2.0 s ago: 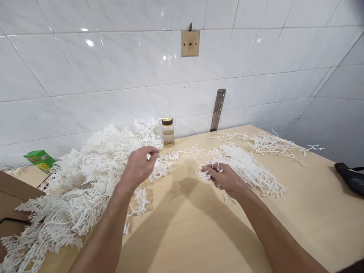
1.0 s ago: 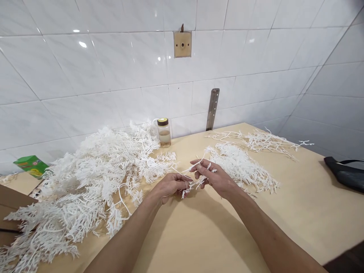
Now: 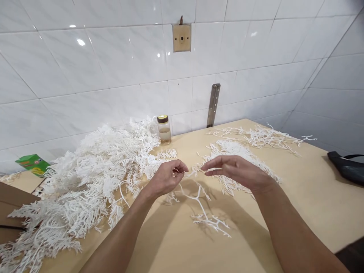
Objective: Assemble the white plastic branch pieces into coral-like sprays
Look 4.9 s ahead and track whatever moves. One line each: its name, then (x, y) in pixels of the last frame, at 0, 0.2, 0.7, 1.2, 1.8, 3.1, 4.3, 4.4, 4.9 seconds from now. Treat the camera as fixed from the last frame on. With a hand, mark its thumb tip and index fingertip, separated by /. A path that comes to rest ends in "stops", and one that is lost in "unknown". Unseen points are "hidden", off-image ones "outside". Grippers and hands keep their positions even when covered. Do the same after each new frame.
sparse white plastic branch: (199, 200) (208, 206) (199, 202) (180, 206) (175, 206) (173, 206) (177, 207) stops
left hand: (184, 174)/(187, 173) (192, 177)/(195, 179) (193, 172)/(191, 177) (193, 176)/(189, 179) (193, 176)/(186, 181) (193, 178)/(186, 182) (189, 169)/(185, 177) (190, 169)/(185, 178) (193, 172)/(185, 182)
right hand: (220, 168)/(208, 168) (199, 169)/(195, 170) (192, 170)/(193, 165) (192, 171)/(193, 166) (198, 169)/(197, 164) (191, 175)/(193, 180) (192, 170)/(190, 170) (192, 170)/(190, 172) (193, 173)/(193, 176)

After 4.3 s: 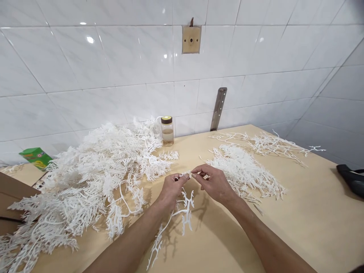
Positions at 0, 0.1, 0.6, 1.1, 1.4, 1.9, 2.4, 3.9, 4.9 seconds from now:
left hand: (192, 173)/(187, 180) (193, 173)/(186, 181) (195, 176)/(186, 185) (192, 175)/(187, 183) (193, 175)/(187, 184) (192, 178)/(187, 186) (195, 182)/(190, 188) (196, 177)/(194, 184) (193, 184)/(191, 187)
right hand: (194, 174)/(192, 174) (194, 174)/(192, 175) (195, 176)/(194, 180) (205, 170)/(204, 171) (193, 176)/(190, 178) (209, 170)/(207, 174) (197, 178)/(193, 178) (200, 172)/(198, 176) (197, 183)/(194, 187)

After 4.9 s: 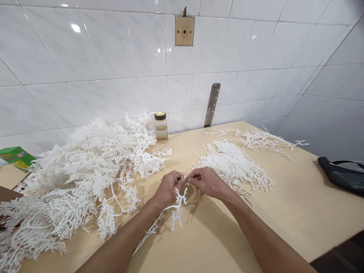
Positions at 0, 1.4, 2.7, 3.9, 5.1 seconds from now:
sparse white plastic branch: (172, 206) (174, 214) (166, 202) (161, 200) (179, 175)
left hand: (186, 181)/(184, 184) (187, 182)/(186, 188) (187, 176)/(182, 182) (171, 165)/(170, 170) (160, 158)/(163, 165)
right hand: (190, 180)/(188, 184) (197, 172)/(193, 168) (190, 175)/(195, 185) (182, 190)/(180, 184) (189, 188)/(191, 193)

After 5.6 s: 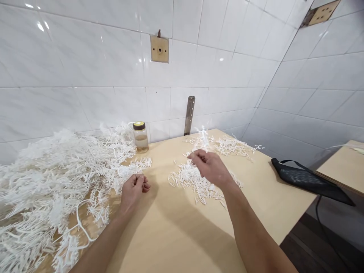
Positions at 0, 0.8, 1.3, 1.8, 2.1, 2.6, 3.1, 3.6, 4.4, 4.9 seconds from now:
sparse white plastic branch: (202, 144) (214, 135) hidden hidden hidden hidden hidden hidden hidden hidden
leafy white plastic branch: (132, 170) (132, 170) (127, 177) (125, 166) (138, 170) (139, 176) (137, 165) (142, 171) (142, 173) (140, 167)
left hand: (146, 175)/(146, 182) (157, 185)/(156, 190) (117, 179)/(118, 177) (119, 163)/(113, 164) (139, 177)/(137, 170) (127, 187)/(132, 182) (123, 166)/(126, 167) (138, 183)/(146, 181) (105, 158)/(113, 162) (111, 158)/(114, 150)
right hand: (192, 157)/(191, 162) (221, 148)/(230, 144) (168, 176)/(167, 174) (165, 181)/(164, 181) (155, 186)/(156, 186) (152, 195)/(152, 196) (154, 195)/(152, 198) (155, 165)/(153, 168) (161, 161)/(161, 165) (159, 158)/(160, 165)

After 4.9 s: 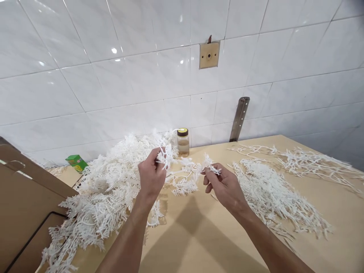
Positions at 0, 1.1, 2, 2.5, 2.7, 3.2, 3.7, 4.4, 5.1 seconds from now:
leafy white plastic branch: (184, 171) (182, 176) (184, 172) (184, 174) (186, 174) (187, 175) (188, 176) (190, 182) (188, 180)
left hand: (165, 163)/(166, 156) (194, 189)/(192, 192) (191, 174)/(193, 178) (199, 180)/(194, 187) (196, 176)/(192, 185) (204, 187)/(196, 193) (203, 186)/(195, 196) (207, 195)/(199, 202) (203, 193)/(197, 198)
right hand: (206, 169)/(205, 175) (194, 179)/(191, 182) (204, 179)/(203, 176) (197, 182)/(203, 186) (199, 182)/(203, 183) (203, 183)/(205, 188) (204, 187)/(201, 188) (210, 196)/(209, 200) (205, 190)/(202, 192)

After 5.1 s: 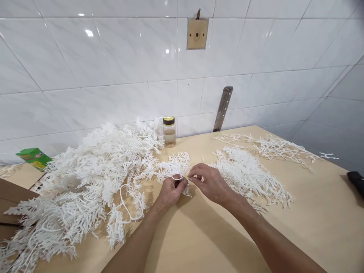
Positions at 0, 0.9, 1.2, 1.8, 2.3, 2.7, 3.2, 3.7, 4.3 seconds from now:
right hand: (192, 177)/(189, 180) (192, 181)/(189, 183) (192, 180)/(190, 183) (191, 179)/(188, 184) (192, 181)/(189, 183) (192, 181)/(190, 185) (215, 168)/(213, 170) (196, 176)/(194, 177) (192, 179)/(188, 182)

